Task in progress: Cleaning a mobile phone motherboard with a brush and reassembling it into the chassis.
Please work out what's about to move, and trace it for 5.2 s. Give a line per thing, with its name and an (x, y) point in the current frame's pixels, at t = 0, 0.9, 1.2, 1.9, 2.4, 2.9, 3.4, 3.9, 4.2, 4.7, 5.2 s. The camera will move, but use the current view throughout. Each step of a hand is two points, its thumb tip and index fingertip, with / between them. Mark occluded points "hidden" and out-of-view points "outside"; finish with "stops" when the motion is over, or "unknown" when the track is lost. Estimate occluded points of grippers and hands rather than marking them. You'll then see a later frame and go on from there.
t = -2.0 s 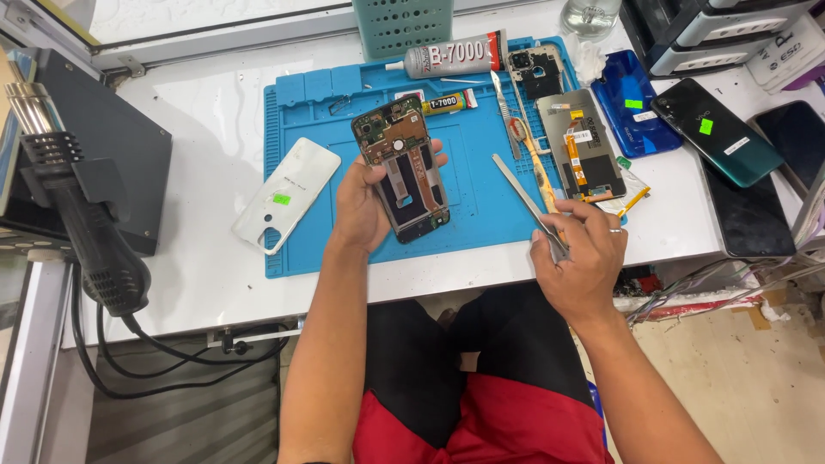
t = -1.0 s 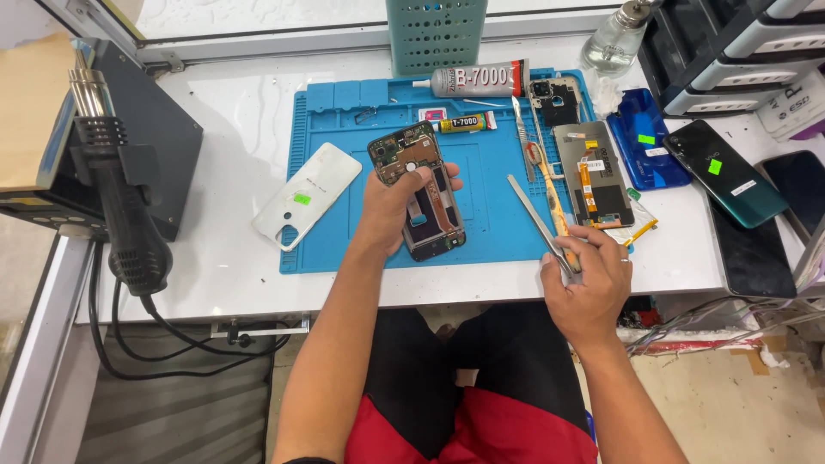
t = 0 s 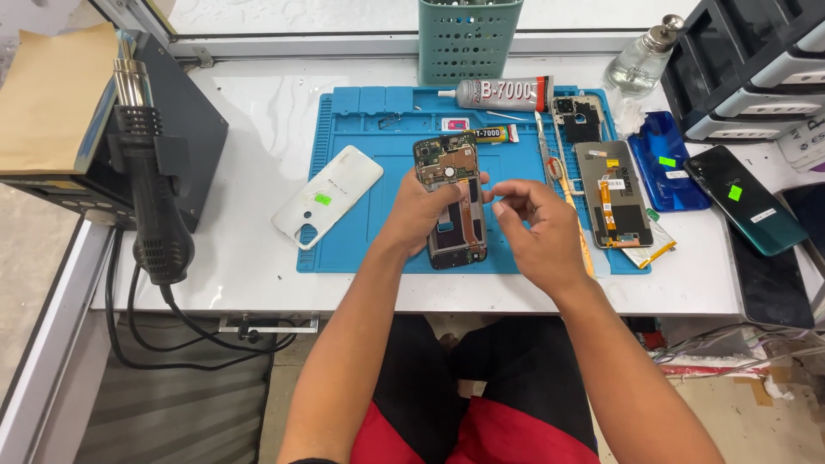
phone chassis frame: (451, 201) (468, 206) (466, 208) (471, 210) (469, 209) (469, 209) (460, 207) (460, 206) (460, 206) (463, 204) (468, 204)
phone motherboard: (446, 160) (467, 164) (466, 165) (472, 165) (470, 164) (472, 165) (460, 166) (458, 164) (458, 162) (461, 162) (468, 161)
left hand: (473, 186)/(470, 169) (482, 209)/(499, 171) (479, 209)/(496, 176) (475, 220)/(497, 195) (474, 220)/(498, 194) (474, 219)/(497, 191) (475, 169)/(473, 200) (479, 163)/(467, 204) (481, 170)/(469, 204) (483, 182)/(472, 202) (464, 207)/(476, 167)
right hand: (500, 205)/(496, 188) (501, 152)/(496, 157) (502, 148)/(499, 156) (504, 145)/(502, 159) (507, 150)/(505, 161) (512, 153)/(506, 161) (497, 152)/(499, 162) (510, 166)/(506, 177) (513, 167)/(507, 177) (516, 171)/(515, 177) (515, 185)/(515, 180)

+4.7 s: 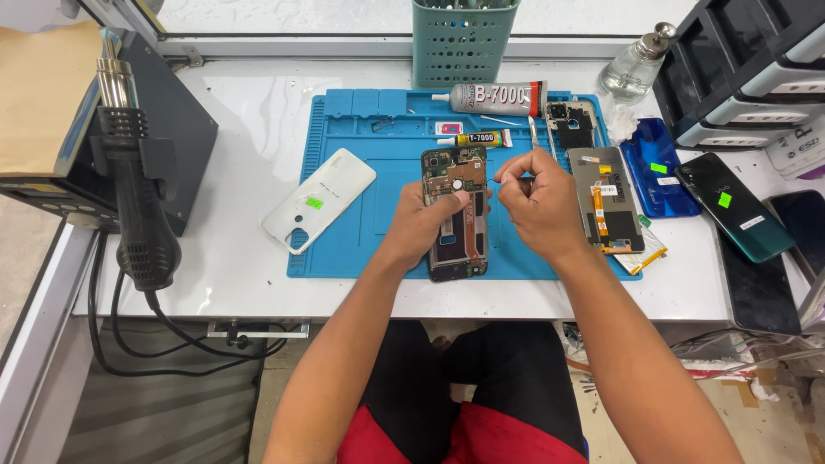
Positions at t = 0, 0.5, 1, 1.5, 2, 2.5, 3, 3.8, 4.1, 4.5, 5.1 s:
phone motherboard: (455, 170) (462, 168) (471, 165) (472, 167) (474, 168) (468, 170) (472, 182) (476, 184) (476, 184) (479, 184) (485, 179)
left hand: (477, 190)/(465, 211) (457, 214)/(470, 173) (457, 194)/(477, 169) (456, 198)/(478, 174) (464, 206)/(486, 182) (462, 203)/(483, 181) (483, 211)/(487, 207) (475, 210)/(479, 214) (475, 213)/(482, 213) (476, 214)/(484, 207) (473, 210)/(483, 199)
right hand: (510, 177)/(508, 184) (508, 191)/(508, 187) (512, 187)/(506, 184) (503, 173)/(495, 158) (491, 182)/(498, 158) (486, 189)/(486, 162) (481, 208)/(489, 179) (493, 207)/(503, 194) (493, 207)/(506, 195) (500, 205)/(512, 191) (501, 199)/(526, 189)

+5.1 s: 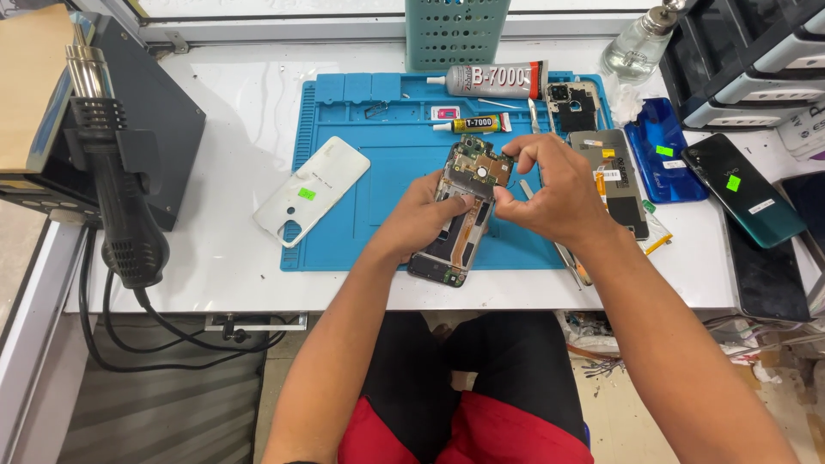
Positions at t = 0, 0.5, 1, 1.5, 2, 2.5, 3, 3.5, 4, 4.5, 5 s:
phone chassis frame: (455, 217) (455, 217) (454, 212) (450, 207) (450, 213) (447, 214) (433, 209) (438, 203) (449, 207) (461, 203) (466, 201)
phone motherboard: (482, 165) (520, 140) (549, 147) (543, 156) (514, 173) (506, 182) (503, 185) (502, 185) (493, 173) stops
left hand: (470, 198)/(481, 186) (468, 196)/(480, 189) (468, 194)/(478, 188) (467, 186)/(470, 188) (462, 192)/(469, 186) (453, 199)/(473, 167) (434, 224)/(465, 166) (469, 224)/(445, 131) (475, 234)/(462, 137) (486, 239)/(473, 144) (492, 245)/(477, 143)
right hand: (499, 186)/(525, 175) (550, 150)/(550, 154) (583, 158)/(545, 154) (578, 165)/(545, 161) (525, 196)/(544, 188) (518, 202)/(534, 188) (515, 203)/(528, 185) (514, 198)/(521, 177) (467, 195)/(460, 194) (475, 195)/(469, 199) (483, 187)/(477, 191)

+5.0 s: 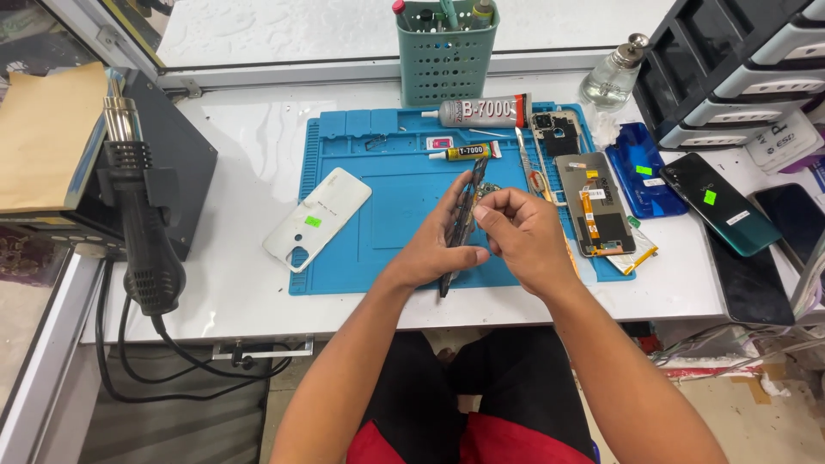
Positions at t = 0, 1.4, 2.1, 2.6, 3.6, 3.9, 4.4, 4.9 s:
phone chassis frame: (463, 222) (452, 222) (416, 214) (416, 222) (415, 272) stops
phone motherboard: (487, 192) (487, 192) (497, 203) (492, 203) (468, 185) (451, 186) (449, 193) (451, 199)
yellow toothbrush: (548, 195) (548, 195) (548, 195) (548, 195) (548, 195) (548, 195) (545, 229) (549, 221)
left hand: (489, 262)/(471, 169) (466, 242)/(480, 182) (414, 215)/(431, 195) (407, 223)/(392, 192) (456, 189)/(486, 160) (428, 162)/(476, 160) (423, 170)/(470, 158) (430, 177)/(476, 165)
right hand: (479, 208)/(473, 212) (509, 197)/(506, 205) (509, 220)/(511, 189) (499, 219)/(509, 186) (540, 229)/(546, 205) (554, 237)/(552, 224) (561, 248)/(568, 237) (567, 249)/(575, 246)

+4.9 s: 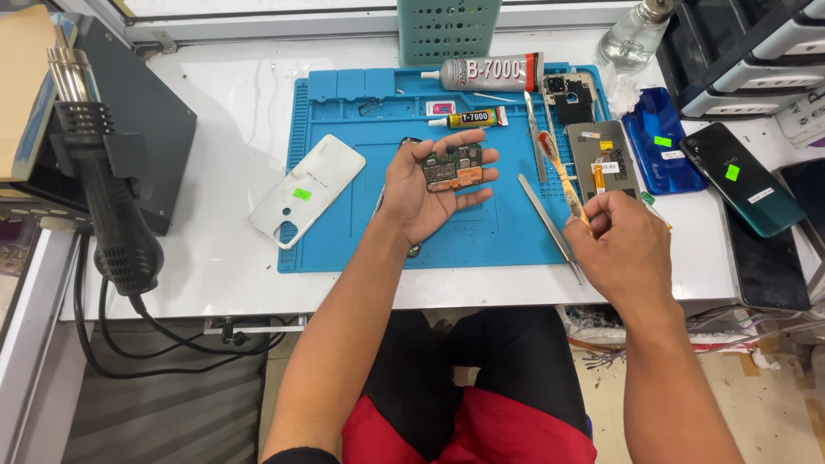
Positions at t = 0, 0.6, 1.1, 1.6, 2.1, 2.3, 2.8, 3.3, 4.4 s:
phone motherboard: (452, 168) (451, 167) (452, 169) (453, 167) (453, 166) (454, 165) (469, 174) (491, 177) (479, 181)
yellow toothbrush: (572, 197) (572, 197) (559, 208) (542, 204) (507, 216) (510, 213) (528, 212) (548, 187) (543, 169)
left hand: (430, 143)/(481, 130) (427, 146)/(480, 130) (429, 146)/(480, 132) (428, 145)/(481, 131) (429, 146)/(477, 134) (429, 145)/(475, 131) (475, 154)/(473, 138) (487, 177)/(481, 143) (450, 143)/(511, 146)
right hand: (577, 224)/(585, 221) (574, 228)/(585, 221) (557, 240)/(572, 227) (550, 235)/(564, 225) (515, 253)/(510, 230) (519, 250)/(515, 225) (525, 242)/(528, 214) (526, 212)/(542, 190) (506, 196)/(529, 175)

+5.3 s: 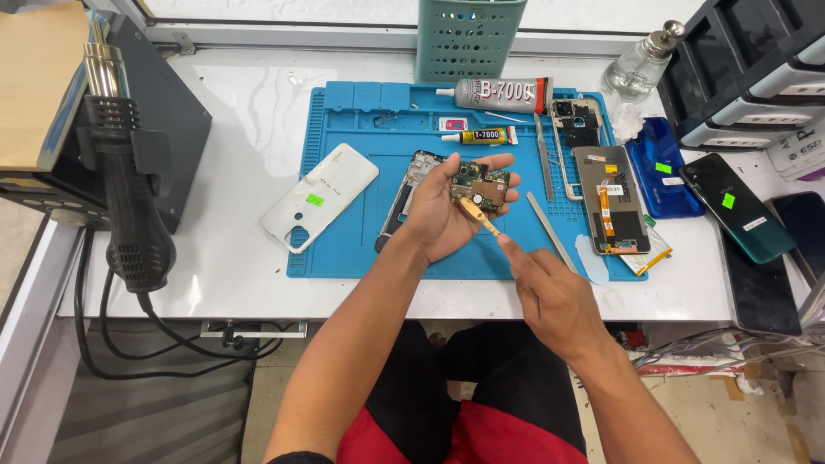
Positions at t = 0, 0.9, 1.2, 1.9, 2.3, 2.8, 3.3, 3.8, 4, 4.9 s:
phone motherboard: (480, 187) (464, 178) (467, 182) (469, 185) (468, 184) (473, 186) (469, 183) (465, 180) (466, 180) (474, 184)
yellow toothbrush: (495, 232) (507, 231) (513, 232) (504, 237) (506, 236) (499, 238) (498, 236) (520, 233) (514, 232) (478, 236)
left hand: (453, 156)/(508, 156) (440, 148)/(493, 147) (443, 154)/(493, 151) (453, 154)/(499, 156) (446, 155)/(493, 153) (451, 156)/(498, 155) (443, 157)/(490, 151) (440, 154)/(486, 145) (441, 155)/(487, 145) (451, 155)/(496, 152)
right hand: (520, 272)/(502, 244) (530, 269)/(511, 246) (529, 272)/(515, 245) (525, 277)/(511, 240) (528, 273)/(511, 247) (519, 281)/(506, 244) (513, 278)/(499, 249) (531, 276)/(524, 245) (524, 277)/(517, 247) (496, 278)/(487, 243)

